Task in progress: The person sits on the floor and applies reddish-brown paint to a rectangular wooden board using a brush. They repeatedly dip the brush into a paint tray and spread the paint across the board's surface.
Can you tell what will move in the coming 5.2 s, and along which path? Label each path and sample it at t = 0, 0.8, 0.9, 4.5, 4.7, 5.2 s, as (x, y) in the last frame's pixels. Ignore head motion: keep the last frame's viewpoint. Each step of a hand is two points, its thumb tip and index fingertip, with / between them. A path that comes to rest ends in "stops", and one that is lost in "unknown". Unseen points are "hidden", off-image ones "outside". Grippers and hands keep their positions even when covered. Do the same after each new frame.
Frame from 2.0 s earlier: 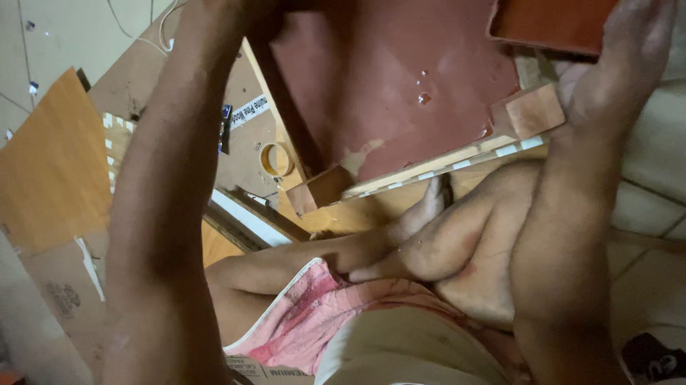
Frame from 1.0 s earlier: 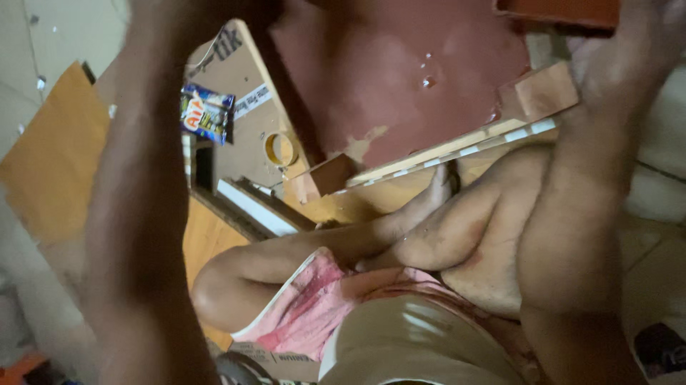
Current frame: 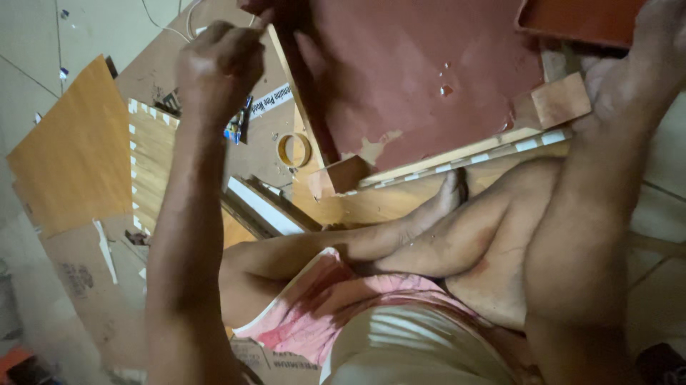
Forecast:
paintbrush: (249, 11) (150, 38) (156, 32) hidden hidden (489, 5)
red rectangular paint tray: (579, 19) outside outside (564, 12) outside outside
left hand: (252, 48)/(258, 41) (133, 27)/(140, 27) (143, 26)/(152, 28) unknown
right hand: (644, 9)/outside outside outside (614, 1)/outside outside outside

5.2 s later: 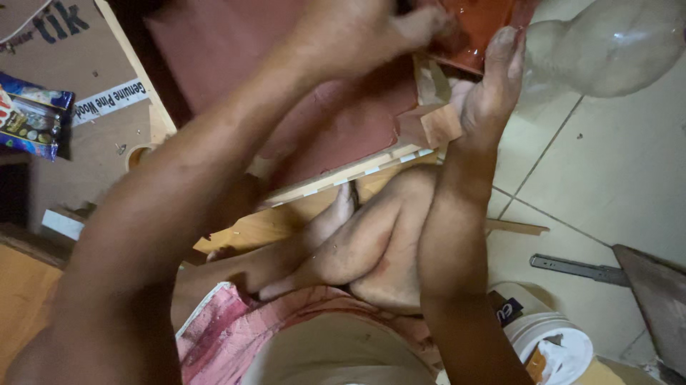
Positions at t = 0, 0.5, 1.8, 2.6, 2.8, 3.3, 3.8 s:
paintbrush: (429, 24) (298, 68) (327, 41) (327, 33) hidden hidden hidden
red rectangular paint tray: (479, 29) (454, 36) (456, 19) (448, 12) (450, 14) (464, 9) (460, 6)
left hand: (430, 26)/(425, 14) (287, 48)/(293, 52) (314, 15)/(330, 37) (320, 23)/(327, 33) (295, 29)/(304, 36) (293, 21)/(300, 24) (296, 15)/(301, 14)
right hand: (508, 34)/outside (494, 33)/outside (481, 27)/(464, 7) (470, 28)/(467, 7) (477, 28)/(469, 7) (491, 26)/(477, 11) (485, 32)/(479, 4)

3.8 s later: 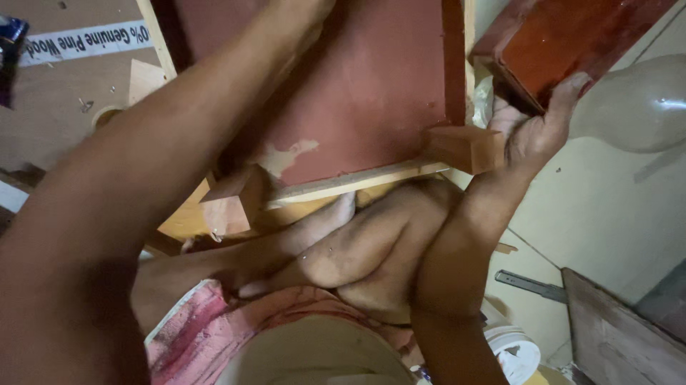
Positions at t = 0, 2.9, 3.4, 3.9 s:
red rectangular paint tray: (557, 45) (540, 56) stops
right hand: (583, 81)/(571, 46) (573, 81)/(576, 55) (571, 81)/(571, 57) (573, 83)/(577, 61)

